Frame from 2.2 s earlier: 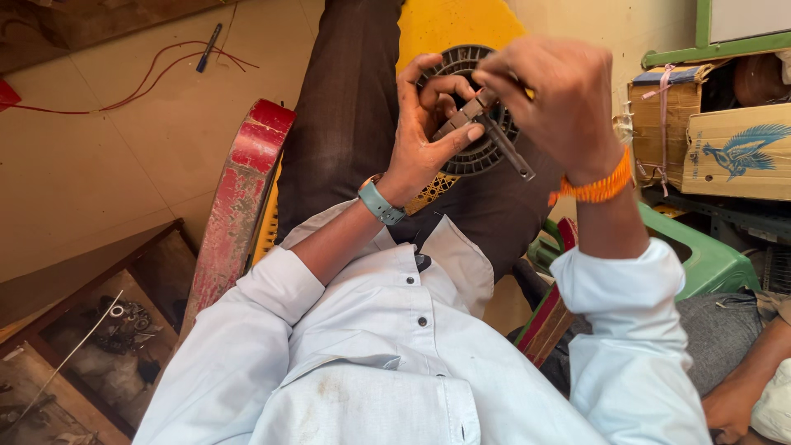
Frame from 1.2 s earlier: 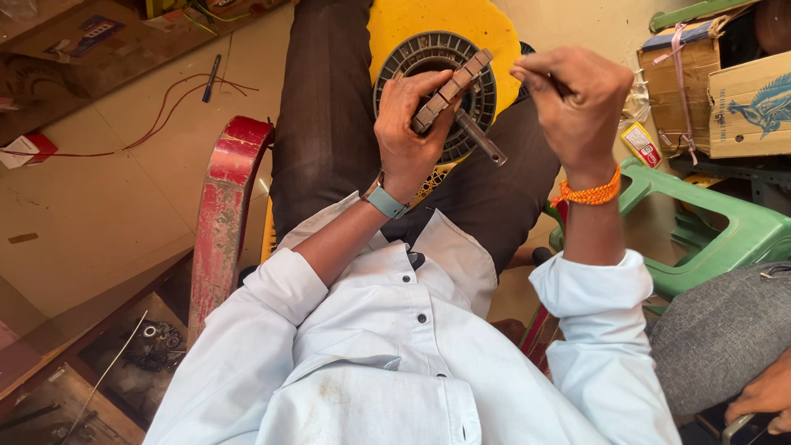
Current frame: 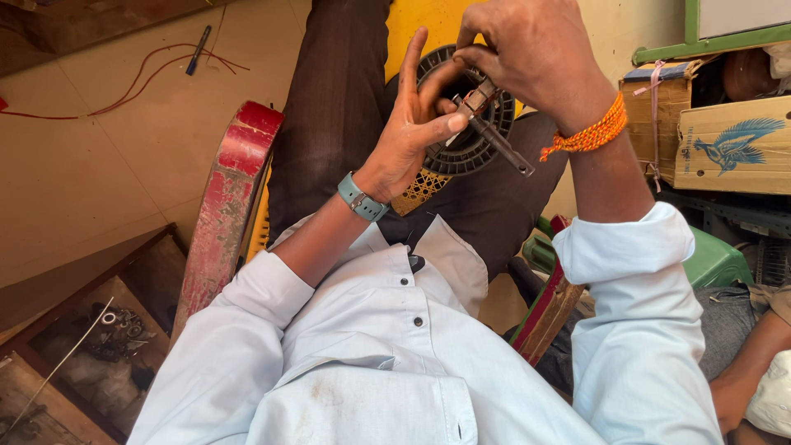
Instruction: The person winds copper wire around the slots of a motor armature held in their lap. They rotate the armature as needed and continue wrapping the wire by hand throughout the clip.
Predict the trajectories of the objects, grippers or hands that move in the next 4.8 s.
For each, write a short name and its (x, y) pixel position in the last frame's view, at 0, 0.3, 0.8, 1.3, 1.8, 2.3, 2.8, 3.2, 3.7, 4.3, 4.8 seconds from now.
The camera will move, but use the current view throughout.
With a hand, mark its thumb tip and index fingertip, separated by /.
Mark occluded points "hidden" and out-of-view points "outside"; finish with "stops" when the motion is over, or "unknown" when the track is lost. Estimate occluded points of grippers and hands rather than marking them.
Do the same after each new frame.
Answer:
slotted metal motor armature with shaft: (475, 103) (468, 108) (477, 108) (476, 103) (477, 112) (479, 120) (472, 110) (480, 117) (482, 106) (482, 110) (476, 112)
thin copper wire: (459, 59) (470, 77) (497, 139) (536, 110) (522, 85) (484, 68) (474, 51) (475, 144) (491, 170) (518, 83) (472, 38)
left hand: (459, 123)/(419, 35) (458, 127)/(421, 32) (481, 148)/(461, 77) (475, 118)/(475, 86) (478, 127)/(482, 96) (475, 140)/(461, 88) (453, 100)/(427, 15) (471, 149)/(471, 67) (487, 122)/(471, 56) (475, 122)/(477, 96) (469, 123)/(448, 75)
right hand: (464, 56)/(478, 41) (475, 84)/(491, 77) (503, 135)/(511, 138) (531, 107)/(535, 109) (538, 86)/(544, 85) (485, 58)/(502, 51) (474, 60)/(485, 58) (484, 138)/(491, 139) (503, 167)/(504, 167) (540, 77)/(546, 81) (474, 24)/(479, 21)

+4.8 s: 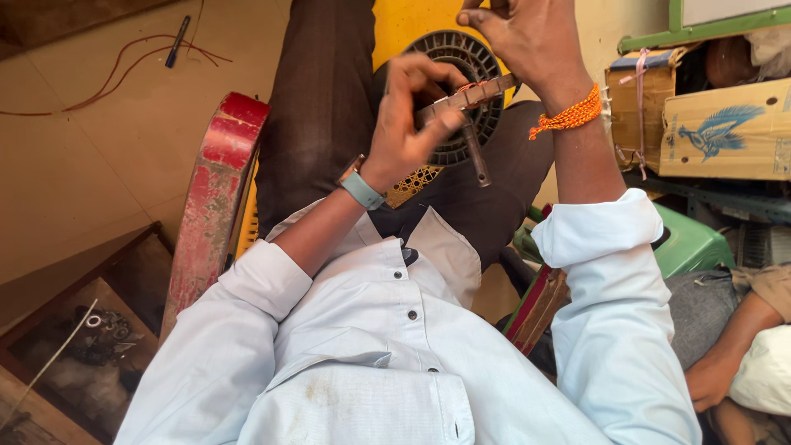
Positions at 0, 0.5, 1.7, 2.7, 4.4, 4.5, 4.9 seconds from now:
slotted metal motor armature with shaft: (467, 99) (465, 97) (471, 88) (472, 92) (470, 109) (472, 107) (475, 129)
thin copper wire: (461, 23) (484, 53) (465, 142) (474, 150) hidden (451, 6) (494, 129)
left hand: (460, 111)/(438, 62) (448, 105)/(431, 5) (445, 100)/(464, 76) (474, 109)/(469, 64) (458, 130)/(431, 74) (451, 123)/(432, 59) (472, 145)/(464, 51)
right hand: (463, 9)/(468, 6) (481, 50)/(492, 56) (481, 147)/(477, 140) (493, 161)/(486, 148) unknown

